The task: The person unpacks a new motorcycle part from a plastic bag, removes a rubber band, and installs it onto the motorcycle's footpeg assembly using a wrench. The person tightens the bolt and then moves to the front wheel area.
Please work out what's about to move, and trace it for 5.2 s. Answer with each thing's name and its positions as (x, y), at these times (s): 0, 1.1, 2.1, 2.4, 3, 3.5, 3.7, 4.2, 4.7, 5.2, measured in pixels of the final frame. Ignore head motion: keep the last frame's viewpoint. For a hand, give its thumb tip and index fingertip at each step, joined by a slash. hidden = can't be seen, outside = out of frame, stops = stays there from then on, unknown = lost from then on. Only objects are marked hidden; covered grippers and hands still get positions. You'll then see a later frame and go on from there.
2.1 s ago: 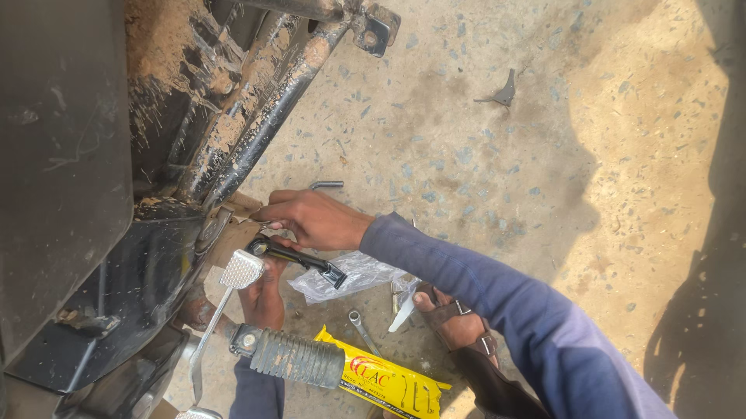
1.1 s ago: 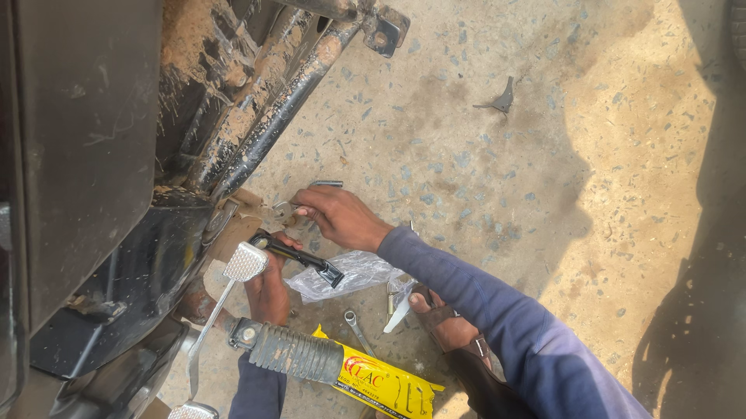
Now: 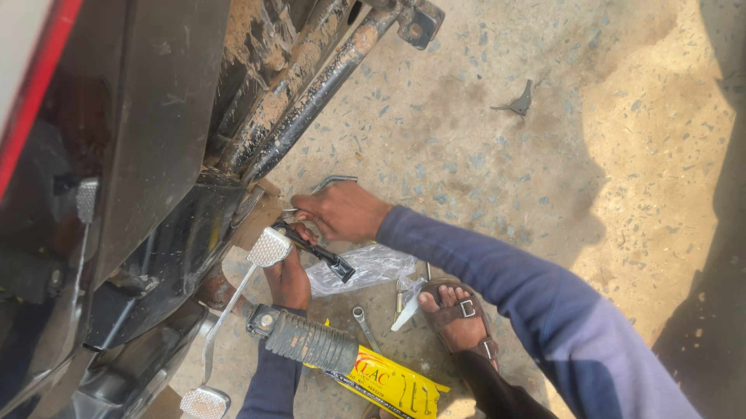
silver open-end wrench: (290, 211) hidden (280, 200) (279, 195) (280, 197) (281, 199) (281, 197) (287, 212) (281, 204) (275, 194)
right hand: (299, 212)/(303, 207) (300, 219)/(300, 215) (304, 193)/(289, 184) (310, 193)/(290, 181) (300, 199)/(281, 187) (311, 209)/(299, 197) (305, 214)/(303, 200) (301, 222)/(299, 213) (302, 203)/(284, 190) (301, 192)/(286, 184)

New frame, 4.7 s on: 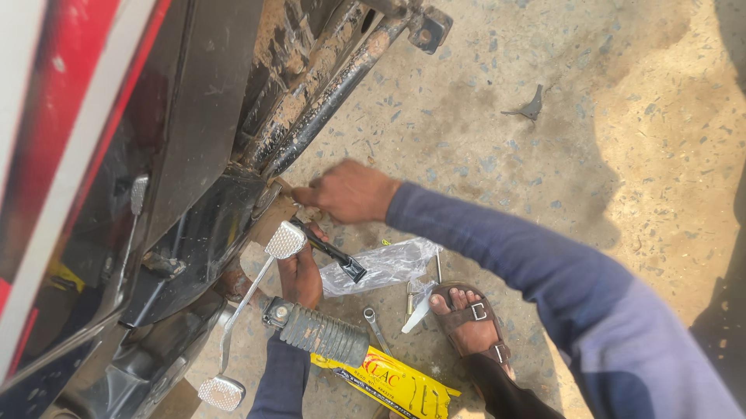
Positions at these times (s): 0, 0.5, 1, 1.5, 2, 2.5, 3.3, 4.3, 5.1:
silver open-end wrench: (297, 205) (291, 196) (301, 211) hidden hidden hidden (293, 183) (306, 234) (281, 237)
black metal side stand: (330, 250) (330, 250) (332, 249) (334, 250) (327, 242) (325, 238) stops
left hand: (305, 236)/(314, 233) (300, 235)/(308, 227) (301, 233)/(307, 224) (301, 242)/(292, 221) (337, 244)/(301, 231) (346, 241)/(298, 232) (355, 238)/(304, 219) (350, 234)/(306, 221) (346, 240)/(290, 229)
right hand: (317, 205)/(300, 192) (315, 194)/(301, 187) (308, 215)/(310, 214) (306, 221)/(286, 205) (303, 217)/(282, 203) (284, 201)/(267, 204) (297, 187)/(302, 193) (300, 209)/(276, 194) (287, 209)/(265, 193)

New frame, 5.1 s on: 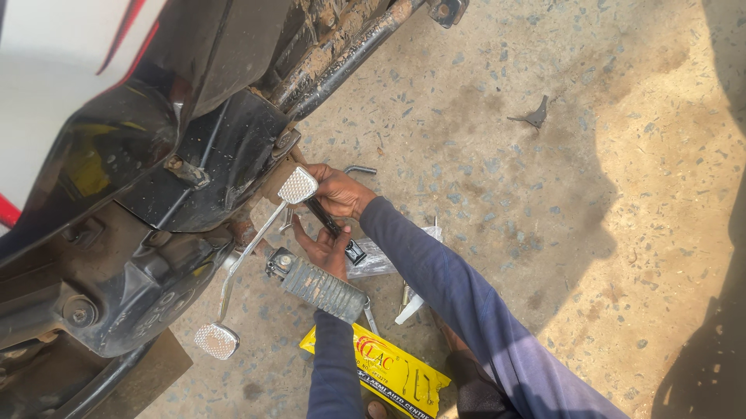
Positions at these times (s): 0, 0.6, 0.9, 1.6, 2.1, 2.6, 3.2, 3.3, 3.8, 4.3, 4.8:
silver open-end wrench: (288, 216) (292, 220) (287, 217) (304, 191) (316, 172) (313, 155) (321, 182) (321, 180) hidden hidden hidden
black metal side stand: (330, 223) (332, 224) (332, 223) (331, 223) (329, 221) (331, 222) (328, 223) (329, 224) (315, 220) (311, 229) (314, 229)
left hand: (349, 229)/(296, 215) (343, 225)/(291, 227) (344, 224)/(289, 222) (346, 216)/(332, 205) (353, 218)/(333, 205) (358, 220)/(333, 203) (363, 223)/(333, 211) (364, 221)/(333, 211) (350, 210)/(317, 203) (344, 220)/(309, 208) (344, 221)/(291, 218)
right hand: (296, 190)/(277, 173) (298, 188)/(281, 175) (300, 191)/(284, 178) (306, 190)/(299, 197) (313, 175)/(332, 191) (317, 156)/(328, 149) (316, 190)/(297, 173) (317, 189)/(296, 172) (302, 191)/(282, 168) (306, 202)/(282, 175) (292, 196)/(279, 184)

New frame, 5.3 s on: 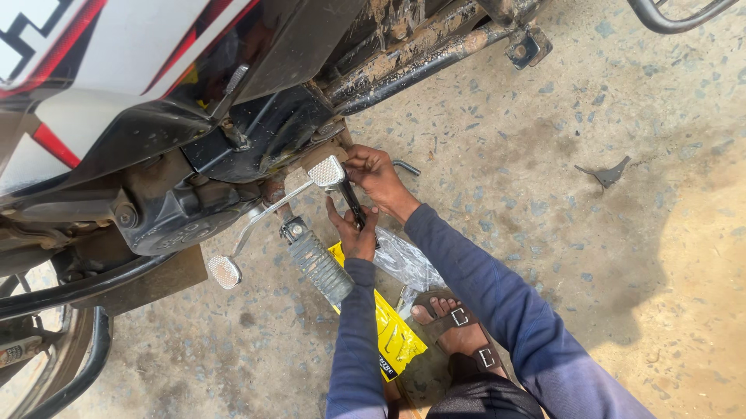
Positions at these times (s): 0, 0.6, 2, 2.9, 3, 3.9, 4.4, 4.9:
silver open-end wrench: (349, 165) (331, 200) (335, 198) hidden hidden (355, 152) (344, 173) (333, 193)
left hand: (377, 208)/(326, 192) (378, 211)/(329, 196) (371, 213)/(341, 188) (388, 209)/(374, 186) (390, 208)/(378, 184) (390, 206)/(377, 184) (388, 208)/(355, 180) (383, 205)/(327, 186)
right hand: (335, 168)/(330, 157) (337, 164)/(327, 157) (341, 163)/(320, 165) (334, 168)/(324, 179) (340, 164)/(332, 177) (355, 158)/(344, 143) (355, 173)/(329, 140) (338, 173)/(322, 150)

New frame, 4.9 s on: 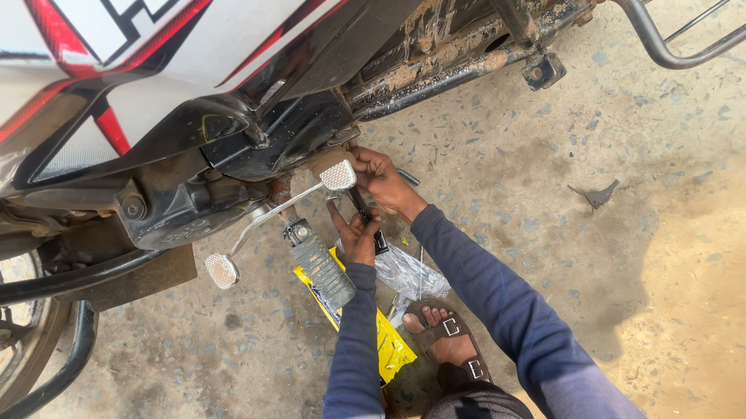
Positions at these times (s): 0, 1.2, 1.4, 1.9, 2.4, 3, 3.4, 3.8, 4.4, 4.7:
left hand: (380, 212)/(325, 189) (367, 215)/(337, 199) (368, 212)/(354, 198) (388, 200)/(379, 190) (396, 207)/(384, 199) (409, 221)/(393, 205) (395, 225)/(380, 208) (388, 229)/(371, 214) (380, 223)/(372, 222) (380, 220)/(377, 214)
right hand: (340, 177)/(325, 153) (343, 171)/(323, 165) (337, 178)/(321, 174) (345, 176)/(348, 169) (347, 182)/(336, 196) (356, 191)/(360, 177) (348, 190)/(337, 185) (343, 190)/(327, 188) (352, 204)/(351, 198) (355, 189)/(351, 197)

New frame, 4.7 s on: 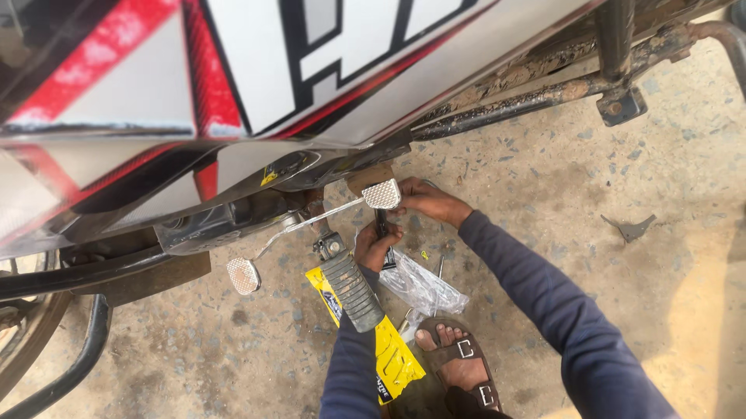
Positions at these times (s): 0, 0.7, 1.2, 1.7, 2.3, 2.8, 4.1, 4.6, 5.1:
silver open-end wrench: hidden hidden hidden (436, 214) (455, 263) (451, 249) (460, 264) stops
black metal side stand: (382, 229) (384, 236) (393, 241) (392, 227) stops
thin steel rod: (439, 269) (439, 269) (439, 269) (439, 269) (439, 269) (439, 269) (416, 318) (415, 310) (440, 337)
left hand: (402, 229)/(399, 222) (366, 197)/(395, 231) (381, 197)/(398, 228) (372, 235)/(380, 229) (412, 302)/(404, 293) (417, 314)/(409, 302) (382, 233)/(373, 214) (382, 222)/(381, 206) (385, 223)/(381, 208)
right hand: (382, 196)/(375, 202) (390, 201)/(380, 194) (393, 186)/(390, 192) (438, 215)/(442, 224) (449, 282)/(443, 269) (448, 268)/(432, 263) (410, 302)/(415, 326) (411, 299)/(417, 326) (430, 294)/(416, 308)

